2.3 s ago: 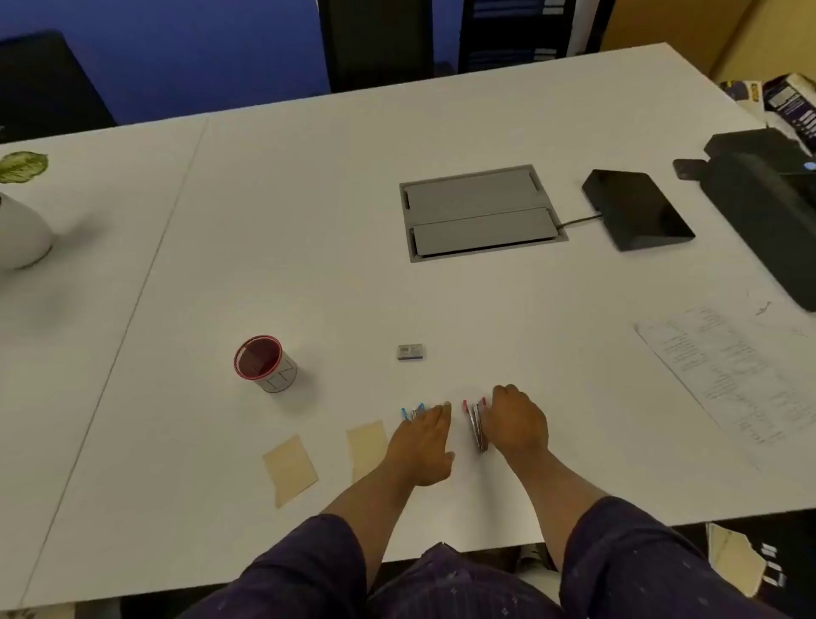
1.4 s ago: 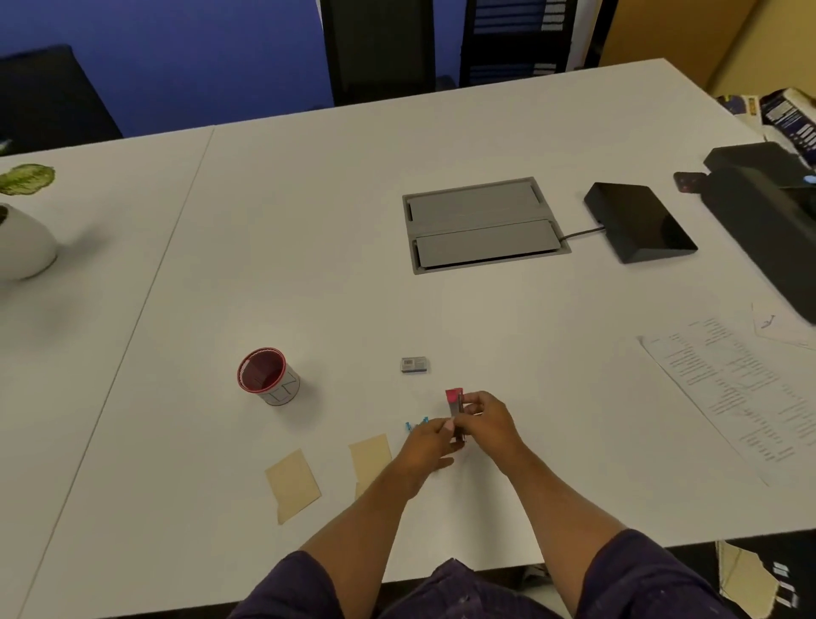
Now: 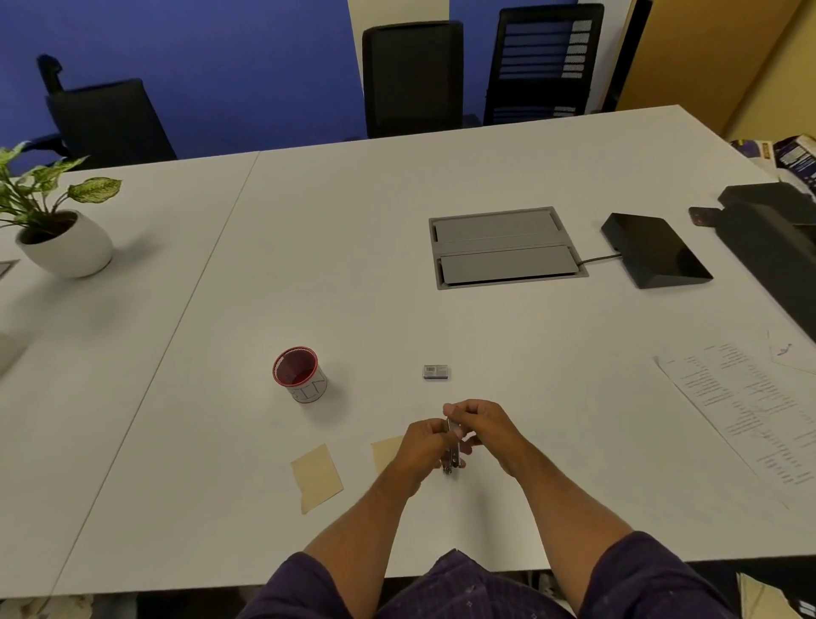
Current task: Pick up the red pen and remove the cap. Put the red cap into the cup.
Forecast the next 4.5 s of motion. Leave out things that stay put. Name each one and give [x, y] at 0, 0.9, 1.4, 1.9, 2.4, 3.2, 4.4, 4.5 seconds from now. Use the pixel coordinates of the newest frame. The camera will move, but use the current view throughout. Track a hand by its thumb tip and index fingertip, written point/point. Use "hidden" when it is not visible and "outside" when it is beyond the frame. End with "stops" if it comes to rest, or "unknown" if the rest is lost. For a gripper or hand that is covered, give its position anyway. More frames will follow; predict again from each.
red and silver stapler: [453, 444] [441, 415] [446, 402] [440, 392] [435, 402] [455, 402] [424, 383] [426, 382]
left hand: [464, 429]/[464, 439] [429, 400]/[447, 410] [408, 394]/[425, 396] [393, 393]/[404, 384] [441, 421]/[459, 396] [434, 415]/[451, 392] [410, 393]/[420, 387] [412, 394]/[424, 388]
right hand: [444, 408]/[451, 429] [440, 394]/[433, 403] [463, 367]/[454, 372] [489, 391]/[471, 387] [480, 398]/[466, 392] [463, 394]/[454, 389] [431, 361]/[426, 362] [436, 359]/[430, 361]

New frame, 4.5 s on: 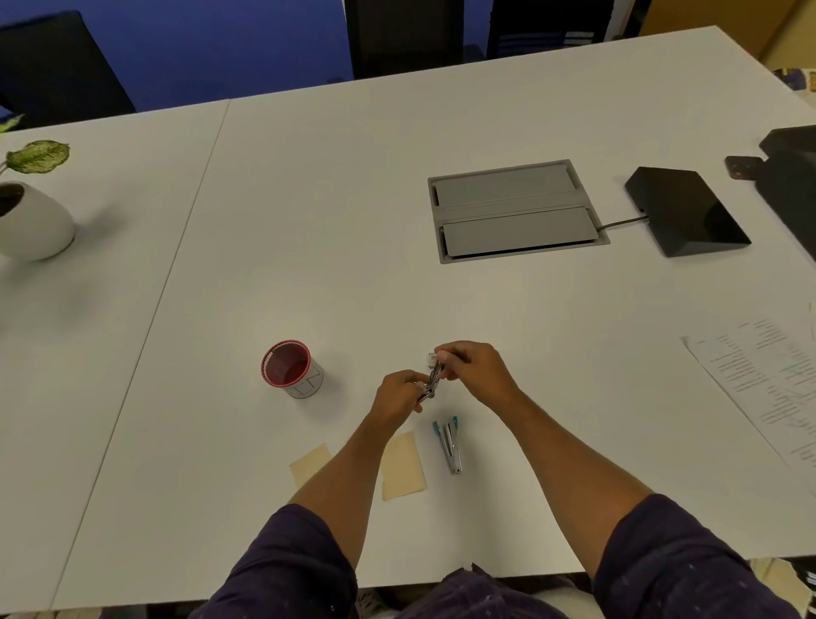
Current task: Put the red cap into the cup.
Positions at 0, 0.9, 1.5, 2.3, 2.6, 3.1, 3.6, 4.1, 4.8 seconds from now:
red and silver stapler: [432, 380] [455, 391] [450, 408] [459, 410] [451, 398] [441, 394] [424, 381] [426, 372] [416, 398]
left hand: [417, 392]/[430, 385] [432, 411]/[458, 366] [427, 423]/[456, 372] [443, 434]/[457, 399] [437, 400]/[440, 387] [424, 409]/[429, 393] [414, 402]/[411, 380] [415, 391]/[419, 372] [408, 411]/[406, 400]
right hand: [443, 355]/[436, 356] [472, 366]/[460, 367] [470, 374]/[457, 374] [475, 379]/[464, 378] [472, 360]/[462, 360] [468, 361]/[456, 362] [454, 396]/[453, 386] [453, 389]/[447, 385] [436, 411]/[439, 400]

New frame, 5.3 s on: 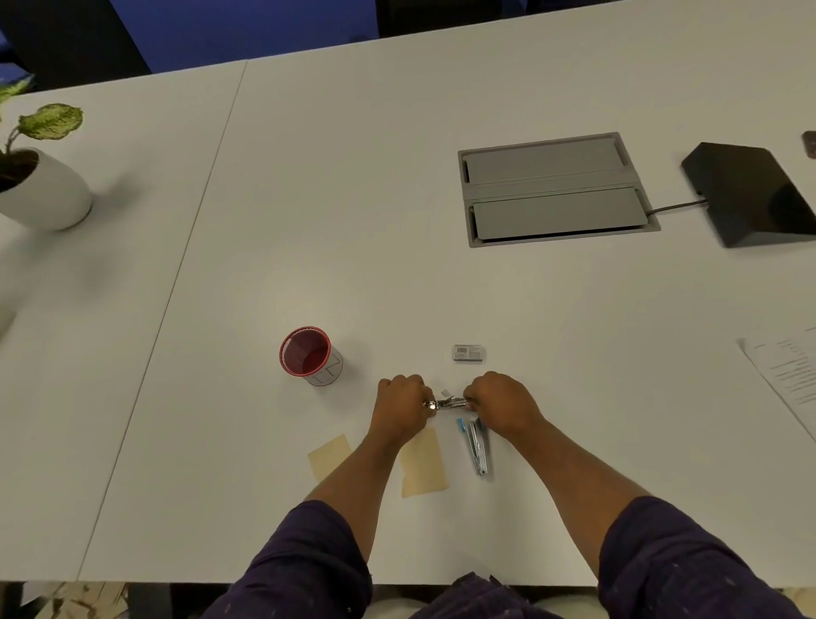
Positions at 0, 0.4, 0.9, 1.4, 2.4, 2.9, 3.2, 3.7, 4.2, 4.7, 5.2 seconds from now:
short piece of staples: [446, 393] [446, 393] [446, 393] hidden hidden hidden [404, 356] [337, 347] hidden hidden hidden
left hand: [433, 405]/[433, 399] [437, 403]/[434, 395] [430, 390]/[436, 385] [435, 402]/[443, 397] [441, 394]/[455, 387] [430, 382]/[443, 380] [402, 361]/[409, 357] [332, 349]/[337, 345] [305, 373]/[301, 363] [304, 378]/[302, 370] [348, 374]/[344, 366]
right hand: [474, 401]/[476, 406] [477, 409]/[465, 398] [457, 386]/[454, 385] [464, 390]/[456, 392] [461, 391]/[464, 393] [436, 380]/[446, 384] [407, 362]/[413, 358] [341, 350]/[343, 349] [319, 350]/[310, 348] [315, 346]/[305, 342] [351, 358]/[347, 353]

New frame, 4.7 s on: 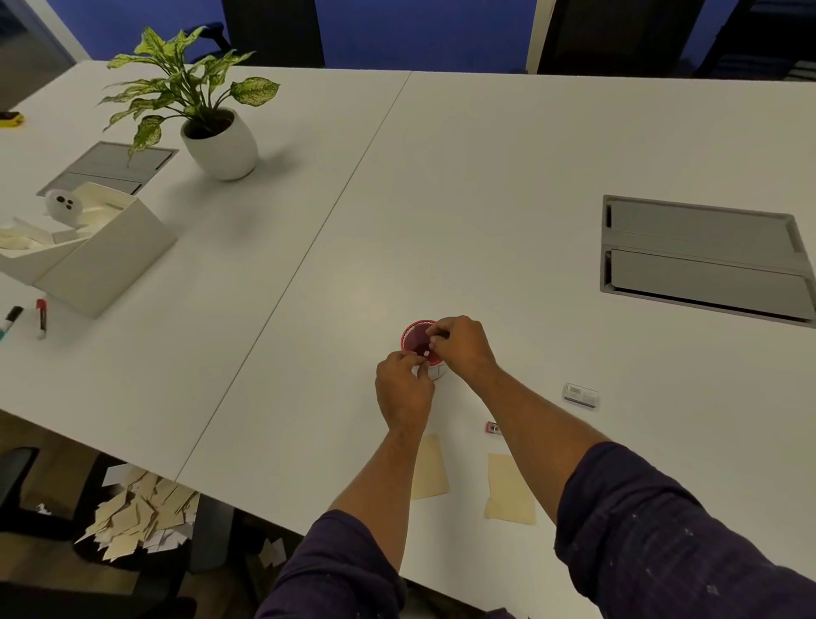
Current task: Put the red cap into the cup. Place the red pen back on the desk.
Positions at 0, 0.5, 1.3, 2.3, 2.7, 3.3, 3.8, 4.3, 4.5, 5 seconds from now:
red and silver stapler: [493, 428] [493, 428] [537, 436] [555, 443] [556, 443] [570, 445] stops
small staple box: [581, 396] [581, 396] [581, 396] [581, 396] [581, 396] [581, 396] [581, 396] [572, 403] [568, 406] [563, 409]
left hand: [424, 368]/[424, 360] [471, 377]/[469, 368] [559, 447]/[559, 429] [550, 438]/[555, 440] [546, 438]/[554, 439] [571, 427]/[565, 429] [571, 417]/[571, 382] [550, 414]/[566, 403] [548, 412]/[569, 403] [549, 415]/[562, 398]
right hand: [441, 341]/[432, 335] [478, 363]/[474, 357] [575, 450]/[567, 450] [586, 454]/[577, 451] [586, 451]/[578, 450] [595, 443]/[587, 439] [592, 420]/[587, 392] [587, 421]/[575, 422] [589, 422]/[573, 412] [590, 422]/[587, 419]

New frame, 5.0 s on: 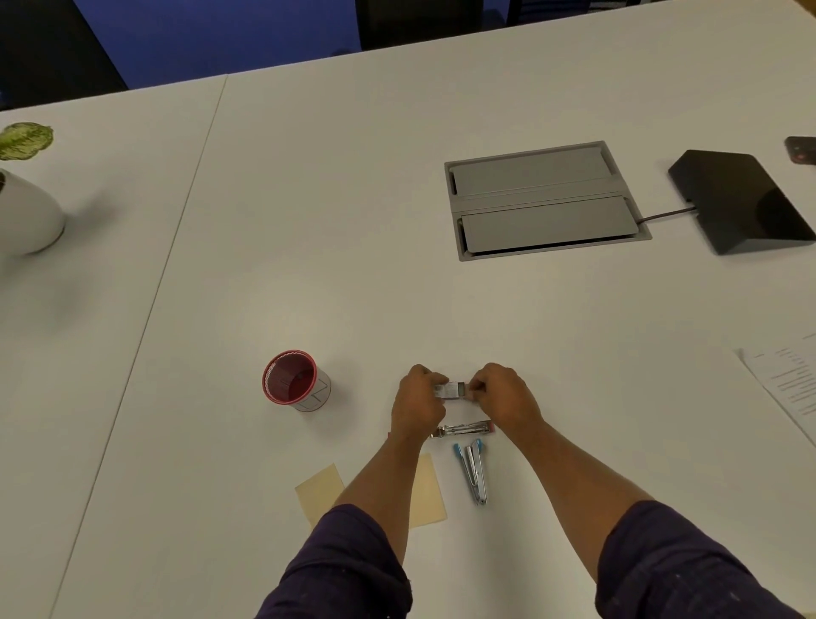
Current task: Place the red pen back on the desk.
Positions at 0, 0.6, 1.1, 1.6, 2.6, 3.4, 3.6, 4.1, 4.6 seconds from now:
right hand: [475, 396]/[472, 394] [466, 396]/[466, 397] [470, 395]/[476, 404] [470, 395]/[473, 401] [472, 398]/[481, 408] [500, 392]/[495, 385] [482, 397]/[478, 392] [467, 397]/[467, 399] [465, 391]/[458, 388]

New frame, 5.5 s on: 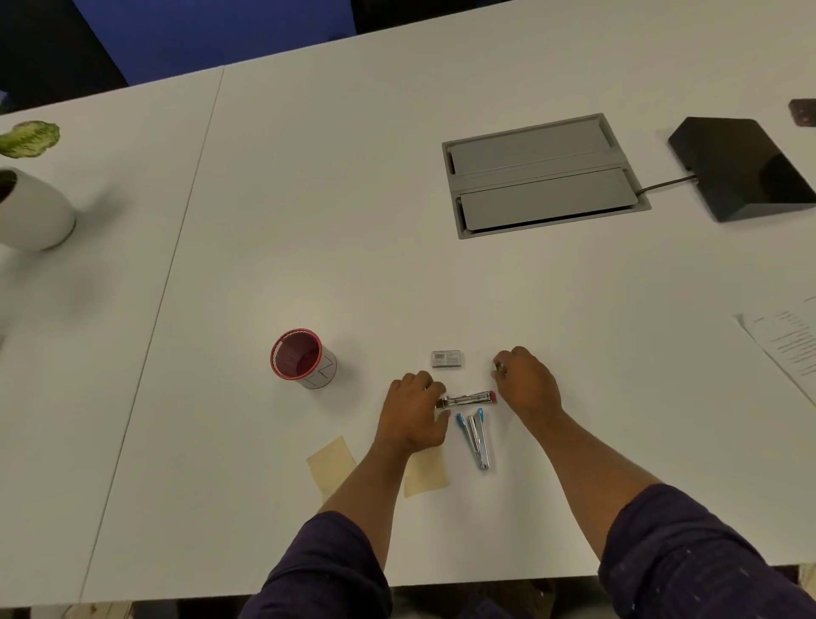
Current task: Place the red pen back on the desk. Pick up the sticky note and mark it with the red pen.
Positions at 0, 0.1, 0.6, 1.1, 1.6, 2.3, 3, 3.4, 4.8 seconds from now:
red and silver stapler: [454, 401] [456, 401] [459, 407] [448, 400] [434, 395] stops
strip of staples: [500, 369] [500, 370] [480, 376] [454, 385] [439, 388] hidden hidden hidden hidden
left hand: [443, 417]/[439, 398] [438, 413]/[438, 404] [432, 412]/[442, 404] [416, 416]/[430, 395] [413, 412]/[416, 393] [417, 416]/[426, 391] [415, 413]/[427, 387] [415, 416]/[430, 387] [420, 420]/[430, 392]
right hand: [501, 369]/[501, 367] [509, 370]/[503, 371] [504, 386]/[501, 382] [467, 394]/[468, 385] [454, 394]/[450, 385] [445, 397]/[437, 390] [445, 393]/[439, 386] [443, 396]/[437, 387] [449, 398]/[443, 387]

